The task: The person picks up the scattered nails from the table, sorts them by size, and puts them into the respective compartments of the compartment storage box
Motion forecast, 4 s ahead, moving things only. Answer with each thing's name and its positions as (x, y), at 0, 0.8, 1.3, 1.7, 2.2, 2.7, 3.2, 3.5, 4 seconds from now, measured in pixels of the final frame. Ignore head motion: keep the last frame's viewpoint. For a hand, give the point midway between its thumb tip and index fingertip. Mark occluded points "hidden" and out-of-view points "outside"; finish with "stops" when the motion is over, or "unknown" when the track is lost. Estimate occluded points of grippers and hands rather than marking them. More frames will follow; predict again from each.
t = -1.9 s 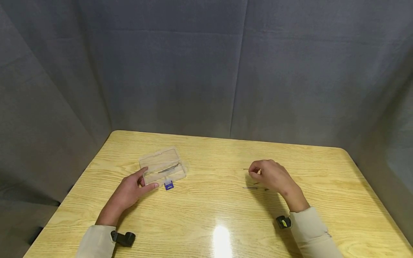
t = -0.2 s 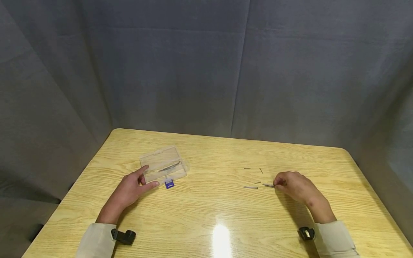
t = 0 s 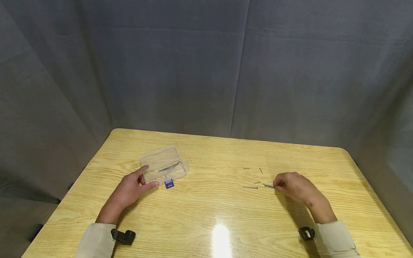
long thin silver nail: (269, 185) (270, 187) (271, 187) (268, 186) (255, 184) (238, 182) (220, 183) (211, 181) (193, 178)
right hand: (271, 185) (272, 189) (272, 189) (270, 186) (259, 184) (243, 182) (227, 182) (219, 180) (201, 176)

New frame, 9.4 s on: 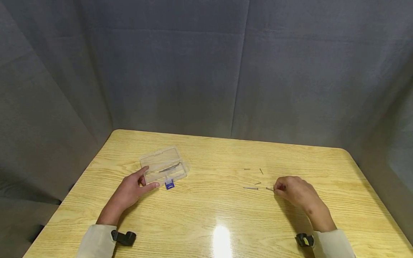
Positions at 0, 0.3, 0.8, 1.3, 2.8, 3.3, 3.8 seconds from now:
long dark nail: (271, 189) (272, 189) (272, 190) (269, 188) (229, 179) (212, 180) (200, 176)
right hand: (271, 189) (272, 189) (272, 191) (269, 187) (233, 179) (218, 179) (206, 174)

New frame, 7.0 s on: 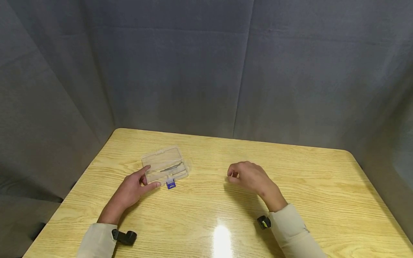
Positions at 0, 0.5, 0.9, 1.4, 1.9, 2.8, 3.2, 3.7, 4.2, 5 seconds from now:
thick silver nail: hidden (249, 188) (249, 188) (251, 189) (251, 189) (245, 187) (237, 185) (225, 183) (210, 182) (197, 177)
right hand: (229, 176) (244, 178) (253, 183) (254, 187) (255, 188) (249, 185) (241, 184) (229, 182) (215, 179) (204, 175)

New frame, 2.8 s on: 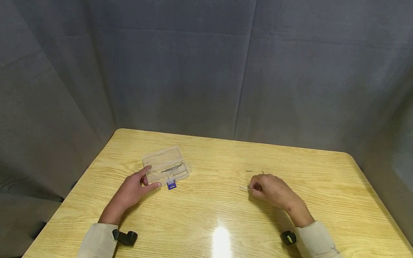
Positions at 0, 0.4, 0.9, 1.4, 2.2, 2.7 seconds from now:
thick silver nail: (245, 188) (237, 186) (225, 184) (210, 183) (197, 178) (192, 176)
right hand: (249, 187) (241, 186) (230, 183) (215, 180) (204, 176) (199, 174)

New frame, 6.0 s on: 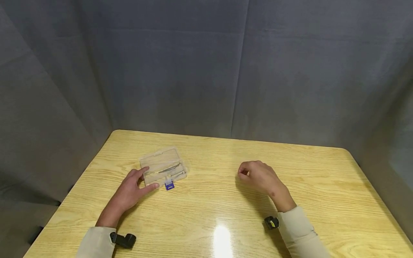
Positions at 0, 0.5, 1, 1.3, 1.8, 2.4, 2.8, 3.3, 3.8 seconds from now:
short dark nail: hidden hidden (257, 183) (258, 184) (258, 185) (258, 185) (256, 184) (255, 184) (243, 183)
right hand: (238, 173) (251, 175) (256, 180) (259, 180) (258, 181) (258, 182) (257, 182) (256, 182) (247, 181)

